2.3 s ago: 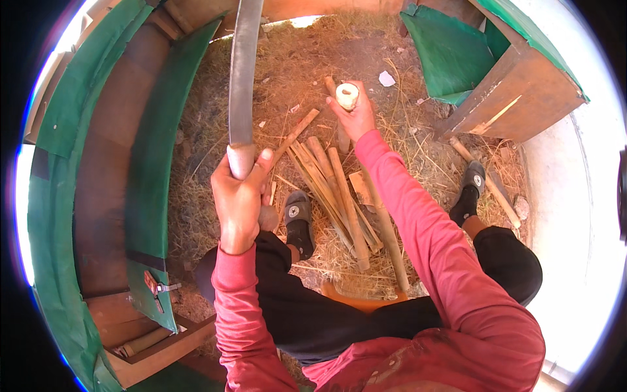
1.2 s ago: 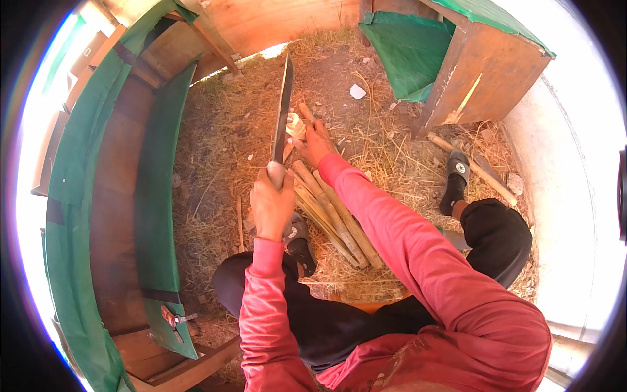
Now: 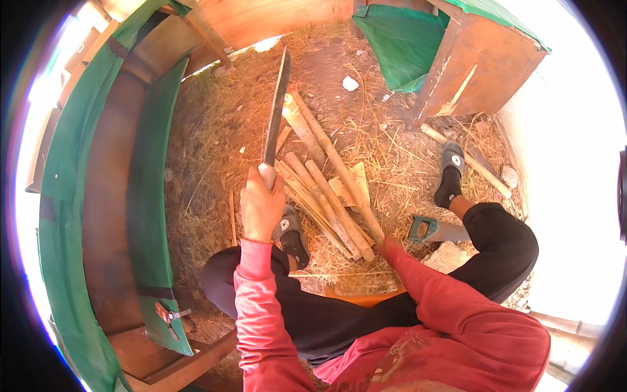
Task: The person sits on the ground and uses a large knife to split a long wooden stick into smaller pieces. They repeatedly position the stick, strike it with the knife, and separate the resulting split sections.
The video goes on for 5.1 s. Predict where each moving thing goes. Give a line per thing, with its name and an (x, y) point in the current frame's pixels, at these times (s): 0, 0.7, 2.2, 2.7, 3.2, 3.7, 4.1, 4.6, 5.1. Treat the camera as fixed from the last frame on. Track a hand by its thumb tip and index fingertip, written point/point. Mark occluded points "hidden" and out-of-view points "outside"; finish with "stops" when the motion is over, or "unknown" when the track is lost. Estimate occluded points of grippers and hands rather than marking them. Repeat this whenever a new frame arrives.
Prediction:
large machete knife: (275, 118) (276, 111) (283, 114) (312, 134) (400, 235) (333, 149) (331, 105) (329, 114) (328, 106)
short thick bamboo section: (305, 132) (301, 135) (307, 125) (302, 129) (306, 145) (315, 145) (313, 146) stops
long bamboo pole: (339, 167) (558, 108) (374, 133) stops
left hand: (280, 175)/(265, 176) (273, 172)/(261, 167) (277, 185)/(260, 176) (304, 134)/(293, 122) (310, 146)/(308, 131) (324, 143)/(317, 132) (320, 148)/(315, 136) stops
right hand: (375, 244)/(388, 231) (547, 96)/(537, 93) (271, 129)/(307, 116) (315, 142)/(309, 138) (396, 289)/(397, 279) (365, 215)/(365, 210) (354, 199)/(354, 186) (351, 195)/(349, 186) (347, 193)/(342, 180)

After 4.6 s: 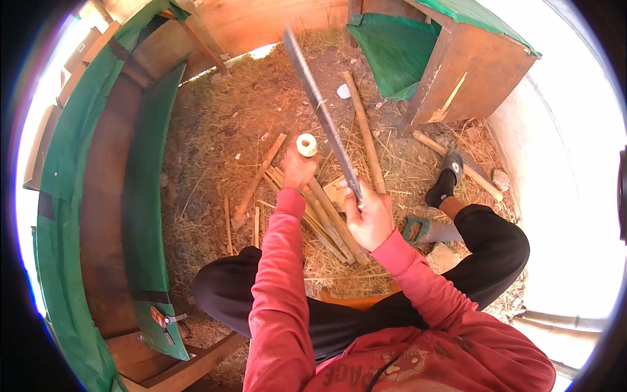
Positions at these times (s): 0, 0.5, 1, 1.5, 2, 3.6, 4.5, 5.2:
large machete knife: (325, 118) (325, 110) (304, 150) (263, 140) (260, 127) (275, 117) (270, 124) (266, 123)
short thick bamboo section: (308, 152) (306, 153) (302, 154) (293, 146) (291, 141) (300, 143) (294, 145) (294, 145)
long bamboo pole: (367, 139) (367, 139) (367, 139) (367, 139) (367, 150) (452, 110) (383, 217) (451, 116)
left hand: (314, 154)/(308, 144) (312, 154)/(306, 143) (306, 159)/(290, 143) (289, 207)/(270, 194) (265, 191)/(252, 180) (256, 173)/(236, 176) (262, 177)/(243, 181) (252, 182)/(239, 186)
right hand: (347, 196)/(344, 188) (343, 194)/(338, 182) (328, 201)/(335, 191) (327, 196)/(324, 187) (381, 238)/(395, 227) (457, 212)/(458, 184) (412, 279)/(413, 271) (450, 177)/(448, 156)

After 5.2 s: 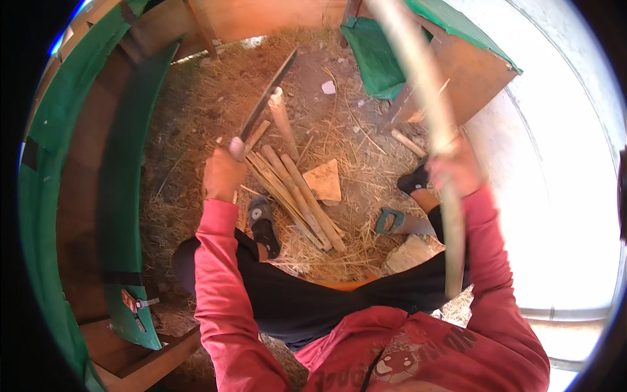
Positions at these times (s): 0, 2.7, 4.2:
large machete knife: (263, 101) (257, 104) (276, 103)
long bamboo pole: (436, 108) (564, 88) (568, 129)
left hand: (242, 157)/(228, 160) (234, 129)/(218, 133) (263, 151)/(248, 151)
right hand: (433, 158)/(431, 142) (531, 80)/(526, 65) (571, 97)/(572, 107)

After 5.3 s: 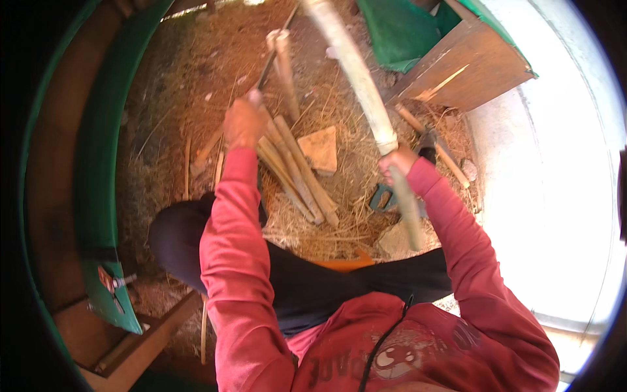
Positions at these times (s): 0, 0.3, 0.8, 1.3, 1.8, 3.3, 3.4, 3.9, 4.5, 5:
large machete knife: (271, 56) (288, 53) (272, 80) (278, 78) (287, 96) (286, 147) (283, 144) (291, 98) (199, 113) (213, 64)
short thick bamboo section: (286, 78) (286, 78) (286, 78) (286, 78) (286, 78) (291, 163) (291, 164) (350, 115) outside outside
long bamboo pole: (368, 98) (433, 68) (378, 106) (523, 90) (394, 102) (358, 126) stops
split bamboo half: hidden hidden hidden hidden hidden (256, 159) (255, 160) (313, 89) (327, 39) outside
left hand: (260, 100)/(246, 106) (266, 100)/(252, 102) (254, 105)/(241, 114) (261, 111)/(248, 114) (281, 119)/(269, 122) (280, 173)/(260, 161) (280, 177)/(262, 166) (272, 150)/(266, 146) (226, 142)/(222, 143) (233, 105)/(230, 110)
right hand: (378, 165)/(376, 162) (418, 113)/(419, 109) (413, 144)/(414, 146) (535, 37)/(526, 33) (411, 154)/(412, 155) (286, 207)/(300, 197) (285, 205)/(295, 197) (366, 164)/(378, 155) (446, 64)/(453, 58) (444, 52)/(462, 43)

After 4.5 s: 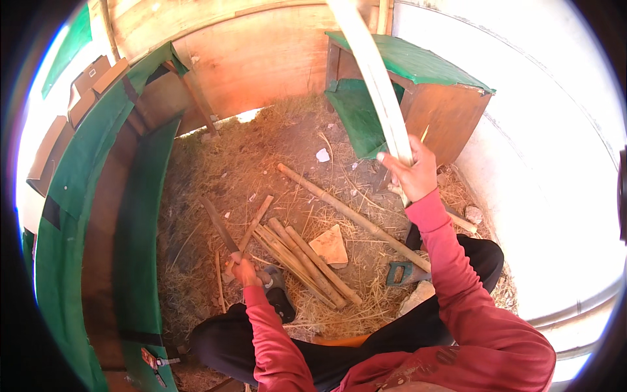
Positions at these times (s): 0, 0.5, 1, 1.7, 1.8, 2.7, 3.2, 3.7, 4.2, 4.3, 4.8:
large machete knife: (222, 233) (224, 197) (212, 182) (229, 248) (243, 242) (277, 224) (273, 148) (313, 158) (270, 181) (274, 175) (312, 160)
short thick bamboo section: (377, 78) (367, 75) (296, 169) (326, 222) (308, 242) (316, 271) stops
split bamboo half: (299, 165) (290, 116) (273, 217) (275, 285) (288, 275) (311, 260) stops
medium bamboo section with a jagged end: (453, 218) (453, 218) (453, 218) (453, 218) (453, 218) (429, 209) (436, 204) (318, 189) (292, 215) (297, 213) (337, 215)
left hand: (248, 254)/(245, 255) (246, 228)/(245, 231) (252, 207)/(256, 202) (262, 265)/(251, 264) (272, 258)/(264, 262) (288, 256)/(284, 262) (284, 186)/(263, 171) (335, 222)/(318, 201) (308, 235)/(299, 225) (313, 232)/(304, 222) (340, 237)/(331, 223)
right hand: (381, 156)/(390, 144) (372, 150)/(388, 132) (341, 229)/(348, 213) (344, 267)/(351, 259) (333, 277)/(339, 263) (436, 226)/(441, 211) (454, 215)/(452, 202) (333, 245)/(332, 223) (283, 204)/(280, 213) (278, 201)/(285, 215) (315, 176)/(310, 181)

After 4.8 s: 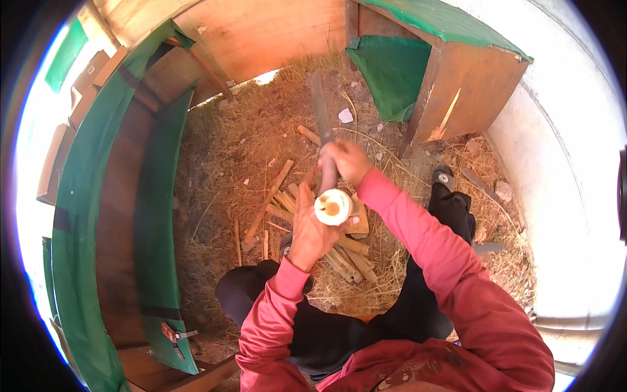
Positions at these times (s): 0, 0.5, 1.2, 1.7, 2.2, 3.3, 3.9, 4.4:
large machete knife: (323, 127) (393, 85) (333, 174) (337, 135) (327, 139) (317, 172) (307, 174) (249, 169)
medium bamboo section with a jagged end: (334, 211) (299, 174) (313, 172) (313, 171) (308, 175) (312, 179) (312, 187) (296, 177)
left hand: (353, 216)/(343, 200) (311, 174)/(297, 161) (324, 169)/(307, 165) (328, 167)/(316, 168) (327, 169)/(312, 168) (327, 174)/(317, 173) (311, 210)/(304, 202) (270, 228)/(259, 220)
right hand: (327, 146)/(323, 151) (380, 112)/(393, 105) (371, 240)/(378, 224) (367, 236)/(377, 220) (360, 238)/(370, 217) (342, 236)/(350, 222) (329, 233)/(339, 214) (403, 211)/(415, 198)

